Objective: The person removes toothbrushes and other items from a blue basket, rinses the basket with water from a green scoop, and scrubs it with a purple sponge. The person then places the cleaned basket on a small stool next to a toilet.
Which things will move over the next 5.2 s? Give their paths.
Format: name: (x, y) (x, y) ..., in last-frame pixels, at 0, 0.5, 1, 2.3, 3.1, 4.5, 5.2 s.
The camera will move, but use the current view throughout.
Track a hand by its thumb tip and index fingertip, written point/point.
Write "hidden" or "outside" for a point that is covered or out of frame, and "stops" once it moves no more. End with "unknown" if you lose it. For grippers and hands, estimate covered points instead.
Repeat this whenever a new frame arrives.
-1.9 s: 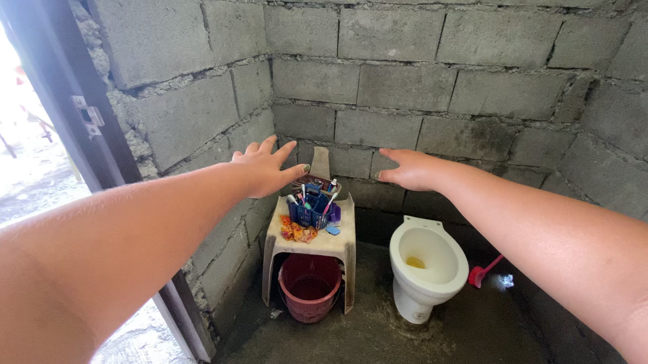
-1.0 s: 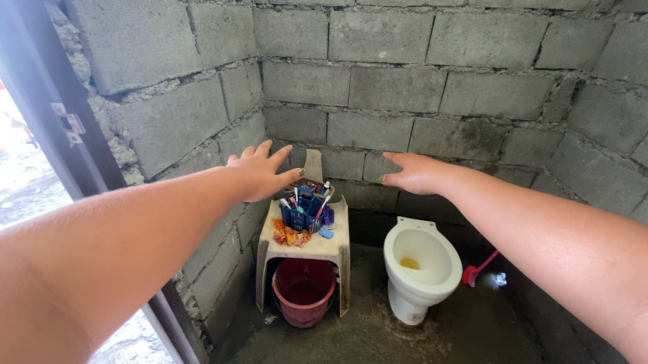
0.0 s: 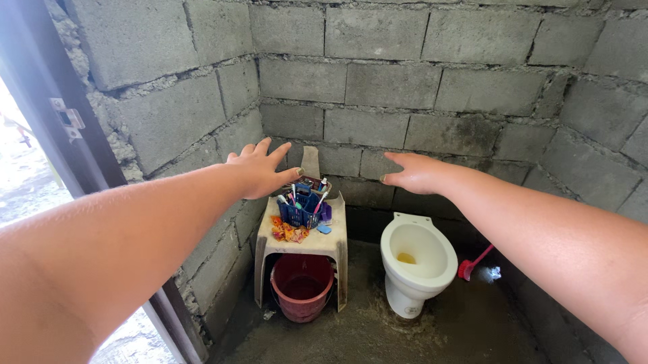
left hand: (299, 174)/(287, 143) (300, 175)/(288, 144) (300, 175)/(289, 147) (298, 182)/(287, 156) (283, 191)/(272, 178) (288, 208)/(280, 200) (296, 210)/(294, 210)
right hand: (383, 181)/(387, 152) (386, 183)/(388, 154) (389, 186)/(392, 157) (384, 197)/(388, 169) (338, 193)/(339, 177) (322, 200)/(316, 193) (309, 202)/(309, 202)

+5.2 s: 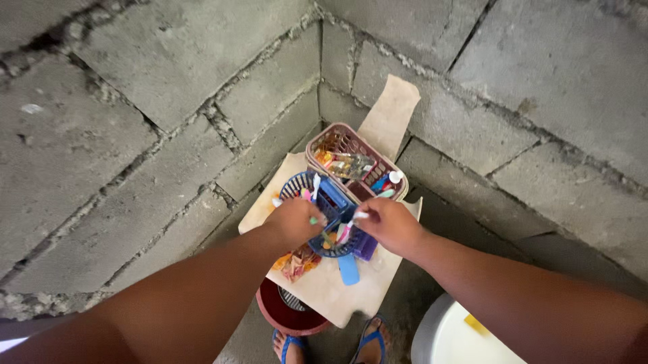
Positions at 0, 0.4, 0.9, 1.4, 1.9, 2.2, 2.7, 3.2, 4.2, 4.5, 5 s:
bunch of toothbrushes: (324, 217) (339, 212) (331, 206) (263, 186) (321, 182) (326, 201) (325, 214) (325, 206) (323, 195) stops
left hand: (321, 229)/(320, 221) (335, 175)/(336, 182) (339, 194)/(333, 175) (277, 182)/(275, 197) (317, 214)/(315, 205) (298, 216)/(296, 201) (313, 227)/(318, 207) (311, 254)/(311, 215) (335, 223)/(318, 201) (336, 217)/(323, 200) (335, 208)/(319, 194)
right hand: (359, 225)/(361, 218) (341, 192)/(333, 180) (347, 178)/(340, 175) (334, 181)/(328, 169) (311, 176)/(313, 183) (333, 193)/(339, 202) (362, 223)/(355, 202) (388, 243)/(384, 221) (353, 226)/(341, 196) (336, 231)/(338, 204) (333, 231)/(333, 205)

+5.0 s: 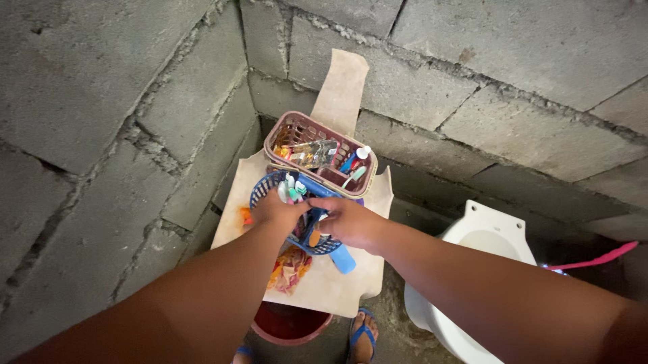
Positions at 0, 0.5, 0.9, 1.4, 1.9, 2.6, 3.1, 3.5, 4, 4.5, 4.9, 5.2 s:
blue plastic basket: (302, 210) (309, 220) (314, 227) (293, 209) (288, 218) (379, 268) (378, 266) (399, 229) (381, 104) (420, 63) (461, 52) (513, 52)
bunch of toothbrushes: (292, 195) (290, 194) (323, 163) (237, 194) (225, 209) (250, 236) (287, 240) (311, 262) stops
left hand: (309, 206)/(287, 197) (299, 187)/(290, 185) (341, 153)/(343, 161) (257, 182)/(252, 183) (247, 206)/(242, 204) (263, 235)/(258, 234) (299, 233)/(284, 234) (314, 229)/(331, 228) (275, 160)/(295, 148) (270, 140)/(299, 117) (272, 107)/(307, 69) (266, 110)/(308, 63)
right hand: (319, 231)/(309, 204) (335, 222)/(331, 205) (319, 213)/(318, 200) (327, 222)/(327, 203) (318, 219)/(321, 206) (410, 253)/(410, 239) (412, 259)/(410, 250) (438, 196)/(429, 188) (374, 146)/(361, 138) (357, 161)/(340, 153) (376, 171)/(357, 164) (335, 166)/(316, 150)

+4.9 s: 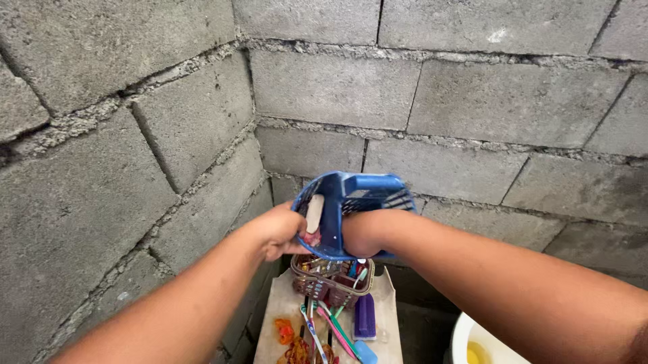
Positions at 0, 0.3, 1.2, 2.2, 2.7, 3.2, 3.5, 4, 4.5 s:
blue plastic basket: (351, 212) (354, 214) (347, 212) (281, 285) (308, 298) (306, 261) (313, 237) (349, 241) (380, 240)
orange soap piece: hidden hidden (365, 235) (378, 304) outside outside outside outside hidden
left hand: (308, 232)/(319, 215) (306, 233)/(319, 214) (315, 246)/(321, 233) (267, 332)/(272, 321) (291, 344)/(296, 333) (284, 309)/(294, 296) (284, 282)/(294, 272) (313, 268)/(320, 252) (330, 253)/(343, 233)
right hand: (354, 251)/(347, 251) (334, 249)/(326, 245) (353, 235)/(350, 225) (380, 296)/(377, 298) outside (381, 262)/(371, 259) (371, 240)/(355, 236) (380, 317)/(362, 291) (392, 322)/(384, 295)

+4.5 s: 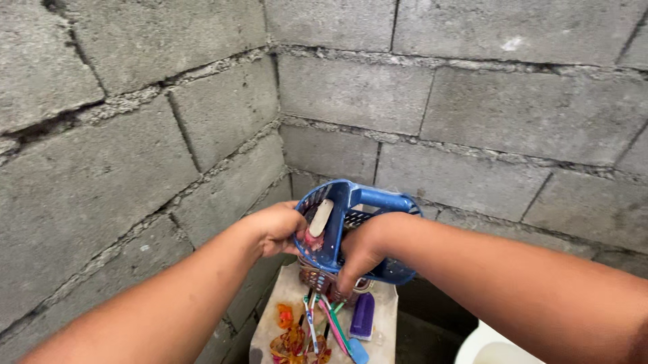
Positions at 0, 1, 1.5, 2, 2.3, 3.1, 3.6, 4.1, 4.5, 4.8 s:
blue plastic basket: (356, 229) (383, 226) (392, 227) (394, 215) (388, 207) (391, 215) (389, 220) (387, 243) (423, 271) (480, 308)
white soap scraps: (296, 283) (296, 283) (296, 283) (296, 283) (383, 231) hidden hidden hidden (410, 292) (477, 336)
left hand: (307, 234)/(324, 219) (325, 226)/(349, 206) (332, 224)/(355, 206) (336, 216)/(355, 207) (331, 214)/(347, 214) (341, 216)/(352, 212) (337, 214)/(353, 205) (329, 238)/(343, 239) (363, 262)/(376, 267) (411, 291)/(423, 297)
right hand: (347, 298)/(353, 279) (374, 298)/(384, 275) (389, 294)/(393, 281) (403, 246)/(381, 240) (396, 227)/(374, 225) (390, 251)/(385, 247) (393, 259)/(390, 256) (400, 283)/(390, 281) (416, 320)/(401, 305) (483, 339)/(464, 335)

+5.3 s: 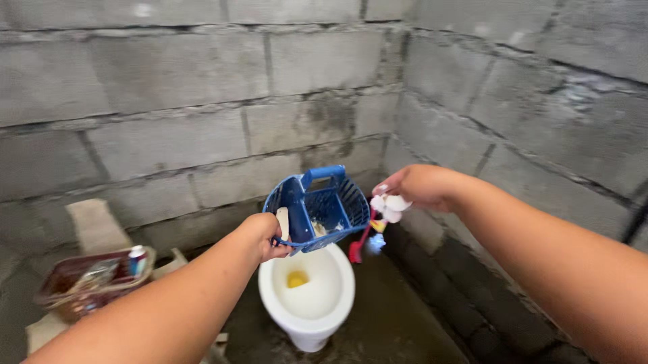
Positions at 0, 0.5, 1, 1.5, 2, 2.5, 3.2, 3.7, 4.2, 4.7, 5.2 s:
blue plastic basket: (317, 209) (380, 205) (402, 201) (399, 205) (407, 207) (387, 197) (343, 220) (250, 250) (188, 259) (169, 278) (112, 338)
white soap scraps: (388, 207) (463, 192) (434, 323) (434, 323) (434, 323) (434, 323) (434, 323) hidden hidden hidden hidden
white soap bar: (282, 223) (282, 223) (282, 223) (282, 223) (282, 223) (282, 223) hidden hidden hidden hidden (153, 276)
left hand: (281, 234)/(283, 232) (342, 226)/(346, 223) (361, 222)/(366, 217) (359, 223)/(369, 217) (366, 227)/(374, 215) (347, 219)/(357, 212) (300, 233)/(312, 224) (204, 268)/(219, 259) (133, 289)/(151, 278) (110, 298)/(128, 291) outside
right hand: (396, 200)/(376, 195) (473, 190)/(470, 185) (496, 197)/(482, 187) (414, 226)/(400, 224) (373, 239)/(369, 238) (409, 229)/(407, 227) (309, 248)/(294, 231) (226, 284)/(220, 277) (157, 300)/(158, 292) (124, 301)/(127, 297) (136, 270)/(135, 270)

